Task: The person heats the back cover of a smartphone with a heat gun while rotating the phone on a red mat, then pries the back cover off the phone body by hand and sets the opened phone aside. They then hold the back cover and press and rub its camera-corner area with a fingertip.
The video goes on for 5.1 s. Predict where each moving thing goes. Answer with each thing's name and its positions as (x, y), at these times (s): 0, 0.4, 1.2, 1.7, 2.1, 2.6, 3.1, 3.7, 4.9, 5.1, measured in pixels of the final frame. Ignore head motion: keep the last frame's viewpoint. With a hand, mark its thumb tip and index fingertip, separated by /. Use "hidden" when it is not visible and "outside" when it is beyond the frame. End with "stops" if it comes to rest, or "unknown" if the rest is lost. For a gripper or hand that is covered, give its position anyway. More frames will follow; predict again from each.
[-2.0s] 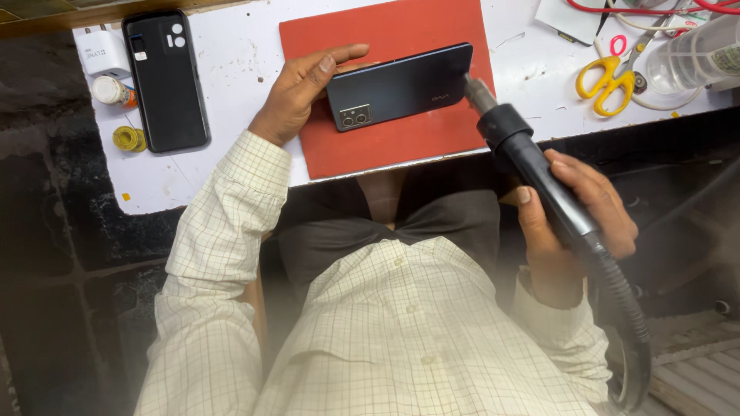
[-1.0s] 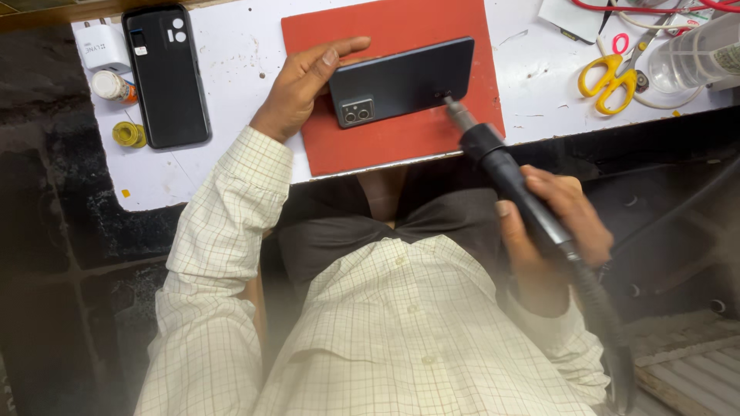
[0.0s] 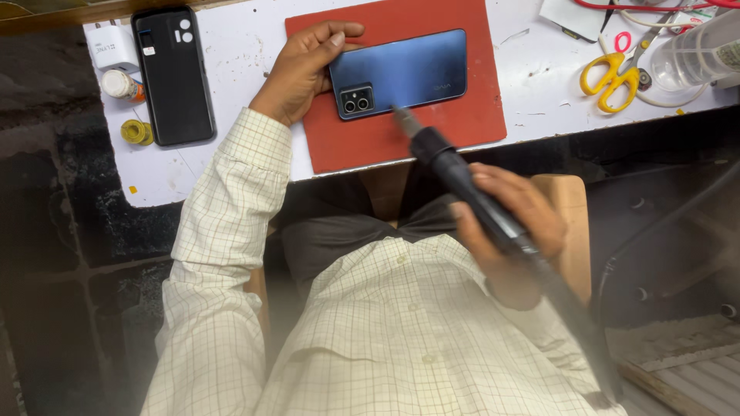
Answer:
black heat gun: (462, 185) (417, 195) (436, 192) (408, 193) (411, 197) (411, 196) (416, 179) (417, 180) (424, 169) (420, 165)
left hand: (344, 32)/(362, 29) (318, 26)/(360, 22) (314, 24)/(360, 22) (304, 21)/(362, 18) (301, 21)/(362, 17) (296, 23)/(361, 17) (288, 24)/(358, 12) stops
right hand: (458, 206)/(479, 177) (412, 211)/(429, 184) (431, 210)/(449, 184) (404, 211)/(420, 182) (405, 214)/(420, 185) (408, 213)/(421, 183) (410, 199)/(428, 170) (410, 200)/(429, 170) (417, 195)/(437, 162) (414, 192)/(436, 160)

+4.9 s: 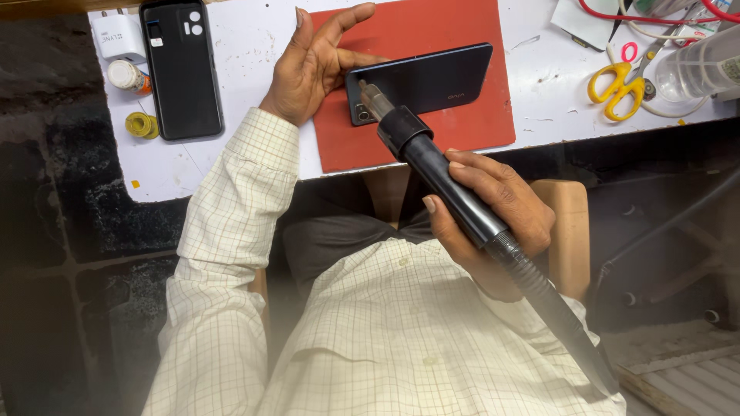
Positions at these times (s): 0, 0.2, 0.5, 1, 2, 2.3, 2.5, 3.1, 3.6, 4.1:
black heat gun: (437, 171) (433, 167) (457, 164) (454, 164) (491, 160) (474, 161) (506, 158) (499, 158) (504, 155) (536, 152)
left hand: (295, 20)/(366, 8) (296, 19)/(366, 7) (298, 18)/(367, 6) (328, 45)/(364, 5) (364, 83)/(376, 41) (357, 84)/(377, 44) (354, 84)/(378, 44) stops
right hand: (429, 197)/(452, 165) (426, 193)/(451, 162) (448, 189)/(478, 162) (447, 192)/(474, 163) (481, 181)/(509, 157) (465, 187)/(496, 160) (498, 176)/(529, 157) (491, 178)/(519, 159) (494, 174)/(524, 154) (526, 170)/(561, 149)

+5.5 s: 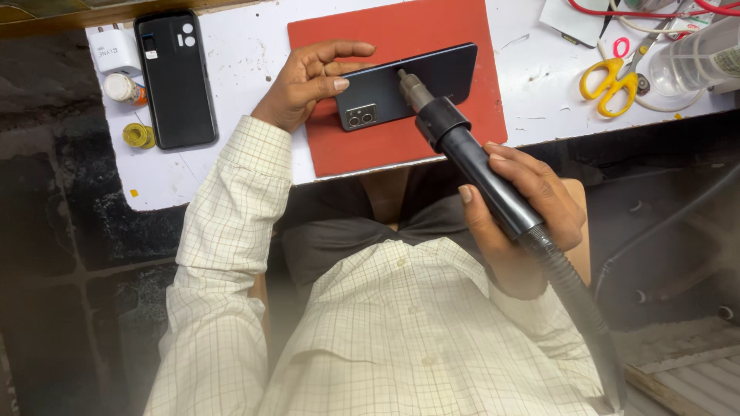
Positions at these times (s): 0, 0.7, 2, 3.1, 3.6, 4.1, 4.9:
black heat gun: (473, 163) (442, 183) (416, 195) (465, 163) (468, 164) (500, 158) (521, 152)
left hand: (344, 90)/(366, 50) (344, 87)/(369, 51) (330, 67)/(366, 49) (325, 66)/(366, 46) (355, 91)/(365, 48) stops
right hand: (463, 186)/(492, 159) (435, 203)/(457, 177) (413, 217)/(429, 188) (459, 185)/(488, 160) (462, 185)/(490, 160) (493, 178)/(524, 156) (513, 169)/(545, 148)

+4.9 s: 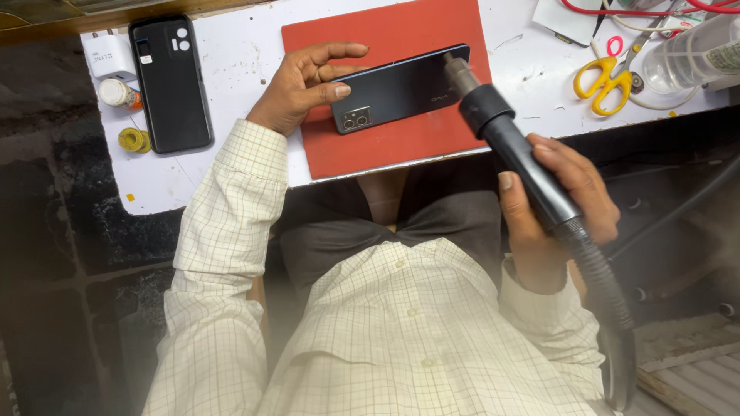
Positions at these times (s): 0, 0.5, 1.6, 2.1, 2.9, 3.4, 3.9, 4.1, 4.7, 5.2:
black heat gun: (516, 151) (535, 162) (529, 179) (461, 192) (430, 202) (430, 201) (408, 192) (409, 194) (418, 174) (472, 161)
left hand: (348, 96)/(359, 50) (347, 96)/(358, 51) (347, 94)/(358, 50) (348, 93)/(360, 49) (348, 90)/(360, 49) (343, 82)/(361, 50) (304, 41)/(362, 46) (300, 39)/(363, 45) (294, 37)/(360, 40) (300, 41)/(359, 41)
right hand: (508, 168)/(539, 147) (527, 178)/(558, 162) (520, 189)/(546, 177) (457, 212)/(476, 185) (426, 222)/(444, 196) (426, 223)/(442, 195) (407, 214)/(423, 184) (406, 214)/(421, 185) (414, 200)/(435, 169) (464, 190)/(492, 166)

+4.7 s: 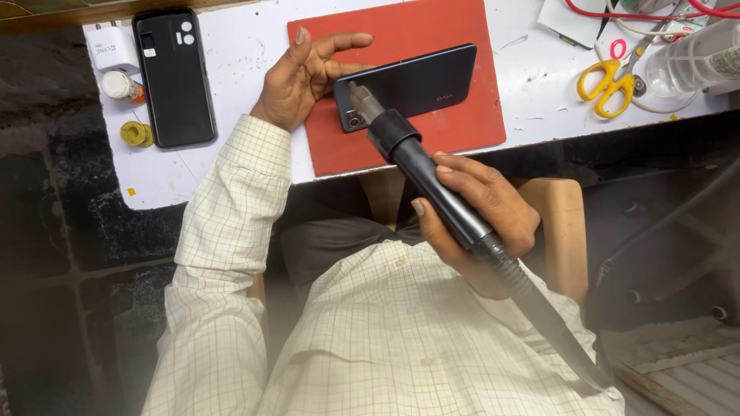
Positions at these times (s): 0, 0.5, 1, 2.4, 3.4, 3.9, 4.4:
black heat gun: (423, 172) (476, 161) (447, 169) (458, 169) (450, 170) (443, 168) (497, 158)
left hand: (300, 34)/(365, 38) (306, 37)/(364, 39) (314, 48)/(363, 39) (356, 111)/(369, 58) (360, 114)/(374, 74) stops
right hand: (418, 199)/(441, 168) (468, 189)/(497, 166) (443, 196)/(468, 170) (451, 194)/(479, 169) (443, 198)/(471, 170) (437, 196)/(465, 168) (486, 178)/(518, 159)

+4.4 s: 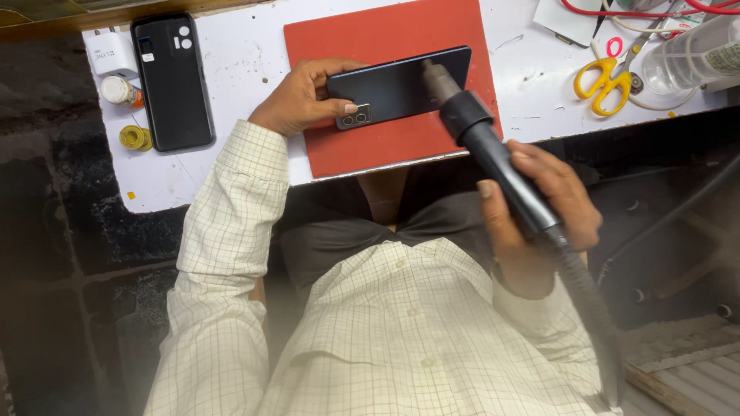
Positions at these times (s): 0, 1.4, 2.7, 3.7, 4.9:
dark blue smartphone: (400, 87) (400, 88) (400, 89) (399, 89) (366, 83)
black heat gun: (494, 157) (433, 166) (506, 157) (505, 157) hidden
left hand: (357, 114)/(367, 72) (357, 121)/(373, 57) (355, 126)/(372, 58) (355, 127)/(372, 56) (328, 80)/(336, 61)
right hand: (483, 177)/(514, 158) (429, 191)/(453, 161) (497, 177)/(526, 161) (496, 178)/(528, 159) unknown

